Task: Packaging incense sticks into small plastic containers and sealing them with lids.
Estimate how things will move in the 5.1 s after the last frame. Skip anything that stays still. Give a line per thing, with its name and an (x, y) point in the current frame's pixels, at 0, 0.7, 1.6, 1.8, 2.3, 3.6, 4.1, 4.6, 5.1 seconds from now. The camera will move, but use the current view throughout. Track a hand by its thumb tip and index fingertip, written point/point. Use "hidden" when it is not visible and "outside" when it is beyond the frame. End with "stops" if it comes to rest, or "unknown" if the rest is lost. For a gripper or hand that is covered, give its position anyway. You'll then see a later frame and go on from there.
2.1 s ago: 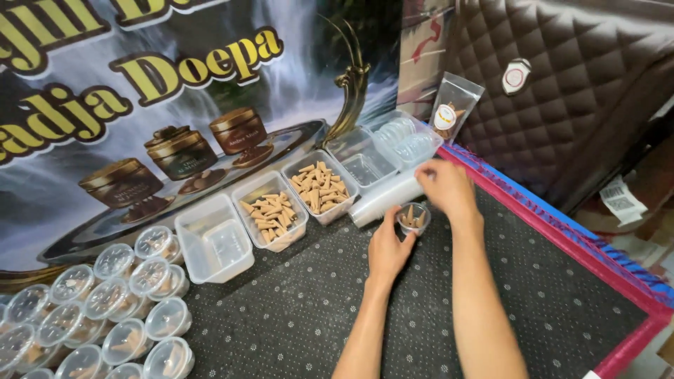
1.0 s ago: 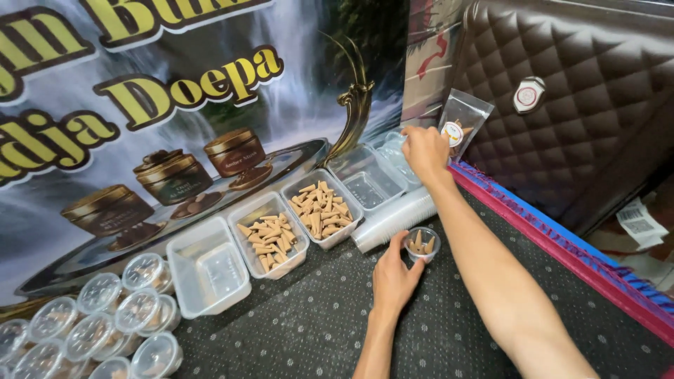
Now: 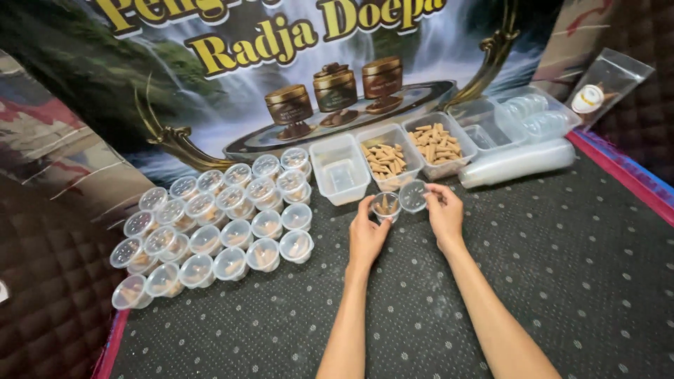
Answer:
round clear plastic lid: (414, 196) (404, 213) (404, 222) stops
left hand: (388, 222)/(373, 198) (387, 212)/(379, 201) (394, 216)/(396, 210) stops
right hand: (426, 194)/(425, 185) (414, 200)/(410, 194) (402, 210)/(395, 201) stops

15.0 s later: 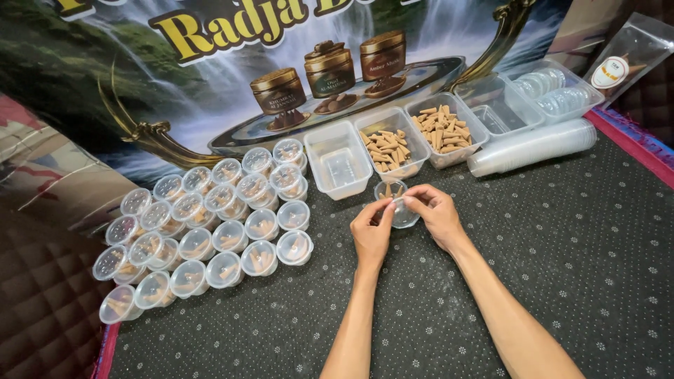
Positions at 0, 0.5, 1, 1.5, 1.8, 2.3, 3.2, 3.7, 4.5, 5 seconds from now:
round clear plastic lid: (403, 212) (407, 214) (409, 212) (409, 214) (407, 212) (408, 215) (408, 215) (405, 213) (411, 208) (424, 184)
left hand: (394, 205)/(391, 198) (400, 208)/(399, 199) (395, 207)/(394, 200) (401, 209)/(401, 201) (396, 206)/(394, 199) (398, 208)/(399, 202) (399, 207)/(399, 200) (397, 207)/(394, 199) (396, 207)/(393, 199) (399, 213)/(388, 211)
right hand: (403, 199)/(403, 191) (403, 201)/(399, 193) (406, 197)/(405, 189) (405, 202)/(401, 194) (406, 199)/(405, 191) (404, 202)/(396, 194) (406, 202)/(397, 194) (402, 202)/(402, 195) (410, 196)/(408, 189) (437, 179)/(440, 172)

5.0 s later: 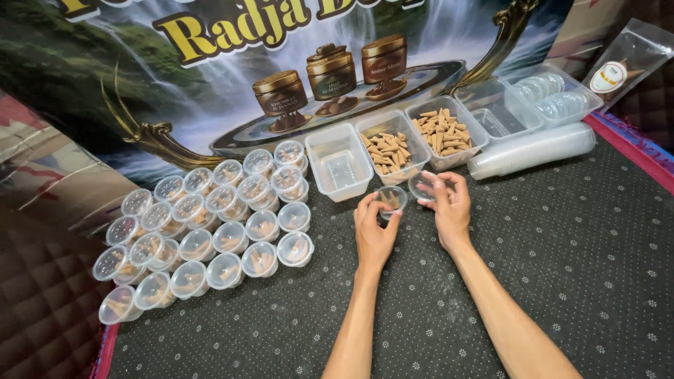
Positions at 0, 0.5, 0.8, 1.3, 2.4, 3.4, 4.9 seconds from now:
round clear plastic lid: (424, 186) (400, 198) (394, 199) (396, 199) (388, 203) (391, 202) (383, 199)
left hand: (399, 214)/(388, 213) (403, 219)/(386, 199) (399, 216)/(381, 199) (402, 217)/(384, 200) (397, 212)/(385, 196) (397, 214)/(385, 192) (376, 201)/(370, 187)
right hand: (438, 181)/(440, 174) (401, 201)/(395, 188) (395, 206)/(389, 193) (395, 206)/(390, 192) (395, 208)/(393, 203) (398, 206)/(396, 203) (391, 210)/(398, 200)

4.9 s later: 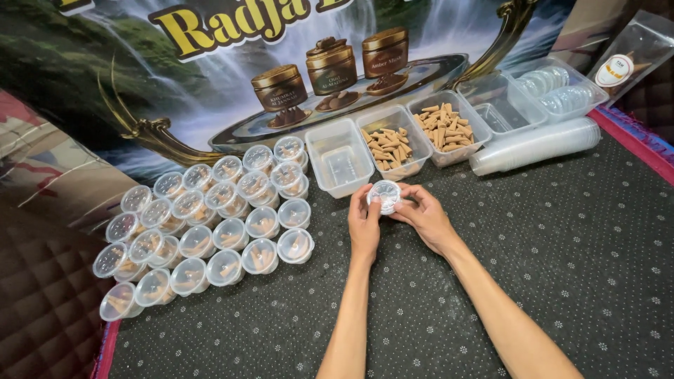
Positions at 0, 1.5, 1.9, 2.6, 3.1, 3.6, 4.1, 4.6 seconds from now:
small clear plastic cup with incense cones: (383, 199) (393, 210) stops
round clear plastic lid: (383, 195) (393, 207) (388, 205) (394, 210) (385, 204) stops
left hand: (376, 197)/(370, 183) (389, 207)/(388, 189) (378, 200)/(375, 192) (375, 198)/(385, 192) (376, 198)/(373, 190) (376, 198)/(380, 191) (392, 204)/(384, 186) (370, 197)/(376, 194)
right hand: (391, 206)/(399, 196) (385, 228)/(388, 191) (392, 214)/(397, 198) (386, 228)/(387, 196) (389, 221)/(390, 188) (387, 229)/(390, 188) (386, 229)/(388, 187) (389, 221)/(391, 192)

